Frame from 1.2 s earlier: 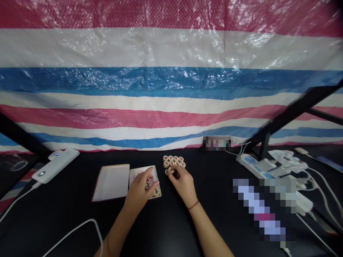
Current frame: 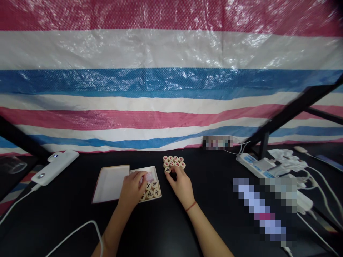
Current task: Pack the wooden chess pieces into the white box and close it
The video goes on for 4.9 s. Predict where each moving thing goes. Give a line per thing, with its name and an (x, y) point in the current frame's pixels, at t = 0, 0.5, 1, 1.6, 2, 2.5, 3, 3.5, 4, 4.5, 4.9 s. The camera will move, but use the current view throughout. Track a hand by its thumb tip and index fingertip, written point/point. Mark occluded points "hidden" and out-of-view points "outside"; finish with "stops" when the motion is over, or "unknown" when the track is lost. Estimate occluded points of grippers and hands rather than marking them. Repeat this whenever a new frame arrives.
round wooden chess piece: hidden hidden hidden (146, 172) (149, 174) (173, 171) (174, 172) (174, 171) stops
left hand: (144, 177)/(148, 175) (137, 180)/(140, 183) (143, 182)/(143, 184) (145, 173)/(146, 169) (150, 178)/(150, 170) (157, 184)/(157, 173) (154, 181)/(156, 173) (153, 182)/(156, 174) (153, 182)/(155, 174) (149, 179)/(151, 173) (145, 178)/(149, 174)
right hand: (169, 172)/(169, 171) (156, 180)/(152, 177) (159, 177)/(155, 179) (172, 177)/(172, 176) (171, 174)/(174, 171) (173, 175)/(171, 169) (176, 176)/(173, 171) (175, 175)/(175, 171) (174, 174)/(175, 174) (170, 177)/(171, 164) (168, 174)/(166, 167)

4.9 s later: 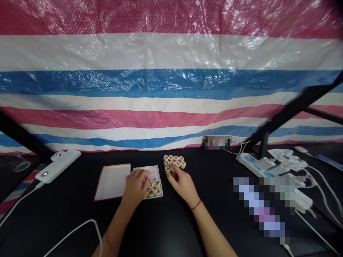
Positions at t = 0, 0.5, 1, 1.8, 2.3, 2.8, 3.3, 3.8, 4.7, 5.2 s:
round wooden chess piece: hidden hidden (157, 180) (177, 174) (181, 171) (181, 172) (179, 173) (179, 173) (179, 173) hidden
round wooden chess piece: hidden hidden (154, 178) (153, 175) (156, 178) (156, 178) (161, 181) (183, 172) (179, 170) (179, 168)
left hand: (146, 176)/(150, 172) (151, 182)/(151, 185) (154, 177)/(155, 176) (154, 179)/(155, 172) (156, 181)/(157, 174) (156, 182)/(158, 175) (159, 186)/(161, 182) (159, 185)/(161, 176) (157, 183)/(160, 176) (153, 179)/(156, 173)
right hand: (168, 172)/(167, 166) (159, 178)/(155, 176) (156, 185)/(153, 178) (183, 176)/(181, 173) (181, 173)/(176, 169) (182, 173)/(182, 174) (162, 184)/(162, 179) (183, 175)/(180, 169) (180, 175)/(181, 173) (180, 173)/(181, 172)

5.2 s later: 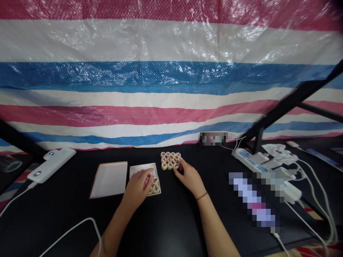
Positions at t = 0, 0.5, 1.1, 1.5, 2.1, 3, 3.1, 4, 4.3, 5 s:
round wooden chess piece: hidden hidden (155, 176) (182, 162) (181, 167) (182, 169) hidden hidden hidden hidden
round wooden chess piece: hidden hidden (153, 173) (148, 169) (155, 175) (183, 166) stops
round wooden chess piece: hidden hidden hidden hidden hidden hidden hidden (134, 193) (133, 192) (138, 178)
left hand: (150, 177)/(153, 170) (152, 179)/(152, 179) (153, 174)/(153, 172) (149, 173)/(149, 169) (155, 179)/(155, 171) (156, 180)/(157, 172) (155, 180)/(157, 171) (134, 178)/(136, 181) (136, 189)/(138, 192) (142, 183)/(142, 178)
right hand: (177, 169)/(179, 169) (157, 174)/(152, 178) (156, 181)/(151, 172) (181, 165)/(180, 157) (176, 167)/(176, 167) (183, 169)/(184, 167) (183, 169)/(184, 164) (155, 175)/(154, 181) (154, 176)/(157, 186) (155, 182)/(152, 175)

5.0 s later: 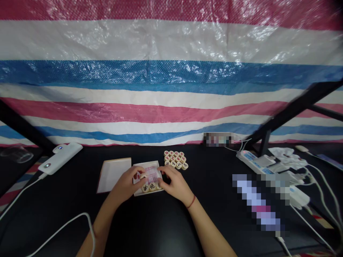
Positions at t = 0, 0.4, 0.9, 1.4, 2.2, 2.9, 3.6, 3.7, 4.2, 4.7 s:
round wooden chess piece: (144, 176) (167, 172) (169, 173) (169, 174) (169, 174) (168, 174) hidden hidden hidden hidden
round wooden chess piece: (142, 174) (146, 171) (147, 171) (171, 170) (172, 181) (168, 170) stops
round wooden chess piece: hidden hidden hidden hidden hidden hidden hidden hidden (160, 179) (175, 174)
round wooden chess piece: (145, 188) (145, 188) (145, 188) (145, 188) (145, 188) (145, 188) (145, 185) (145, 186) (153, 177) (143, 168)
left hand: (145, 178)/(146, 175) (150, 174)/(148, 170) (152, 175)/(150, 167) (156, 186)/(154, 172) (151, 196)/(151, 181) (145, 191)/(148, 184) (147, 189)/(146, 186) (147, 188)/(147, 185) (158, 179)/(156, 177) (149, 170)/(145, 164)
right hand: (158, 179)/(156, 172) (167, 177)/(166, 174) (164, 174)/(167, 173) (172, 173)/(167, 169) (170, 185)/(168, 181) (170, 174)/(170, 172) (156, 187)/(158, 169) (157, 187)/(158, 170) (163, 182)/(160, 175) (178, 176)/(176, 173)

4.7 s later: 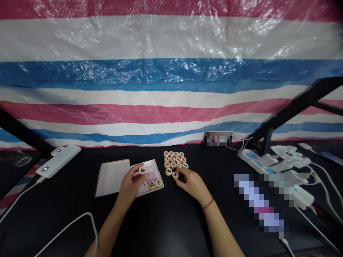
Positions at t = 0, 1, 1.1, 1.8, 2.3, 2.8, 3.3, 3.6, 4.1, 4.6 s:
round wooden chess piece: (141, 170) (175, 173) stops
round wooden chess piece: (152, 185) (152, 185) (152, 185) (151, 186) (158, 184) (182, 174) stops
round wooden chess piece: hidden hidden hidden hidden hidden (150, 184) (150, 184) (150, 185) (157, 186) (181, 172)
left hand: (148, 172)/(144, 165) (156, 190)/(157, 180) (155, 190)/(157, 182) (153, 188)/(156, 183) (159, 188)/(158, 179) (151, 189)/(152, 183) (151, 189)/(152, 182) (151, 189)/(151, 185) (157, 186)/(155, 186) (152, 189)/(155, 186)
right hand: (178, 177)/(176, 174) (175, 176)/(174, 169) (175, 176)/(174, 170) (158, 192)/(155, 178) (160, 189)/(155, 184) (183, 176)/(184, 178) (184, 180)/(181, 179) (182, 177)/(181, 178) (157, 193)/(152, 186) (182, 175)/(182, 174)

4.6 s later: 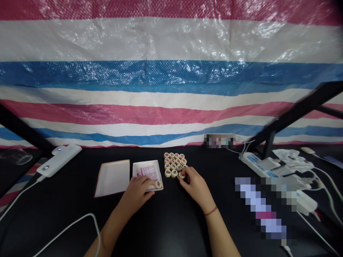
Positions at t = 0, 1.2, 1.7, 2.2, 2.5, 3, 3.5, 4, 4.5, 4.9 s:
round wooden chess piece: (159, 184) (160, 185) (161, 183) (189, 179) (188, 180) (186, 178) stops
round wooden chess piece: hidden hidden hidden hidden hidden (157, 184) (154, 182) (163, 189) (190, 173) (187, 174)
left hand: (151, 190)/(155, 187) (159, 189)/(159, 185) (159, 185)/(161, 183) (158, 187)/(158, 182) (157, 187)/(158, 186) (157, 185)/(158, 186) (156, 183)/(157, 184) (159, 184)/(158, 189) (152, 189)/(153, 191) (154, 186)/(154, 190)
right hand: (182, 177)/(182, 176) (163, 190)/(156, 180) (162, 187)/(159, 184) (188, 178)/(193, 187) (186, 179)/(193, 190) (186, 179)/(192, 190) (186, 178)/(193, 183) (163, 192)/(159, 186) (190, 176)/(190, 171) (188, 178)/(188, 174)

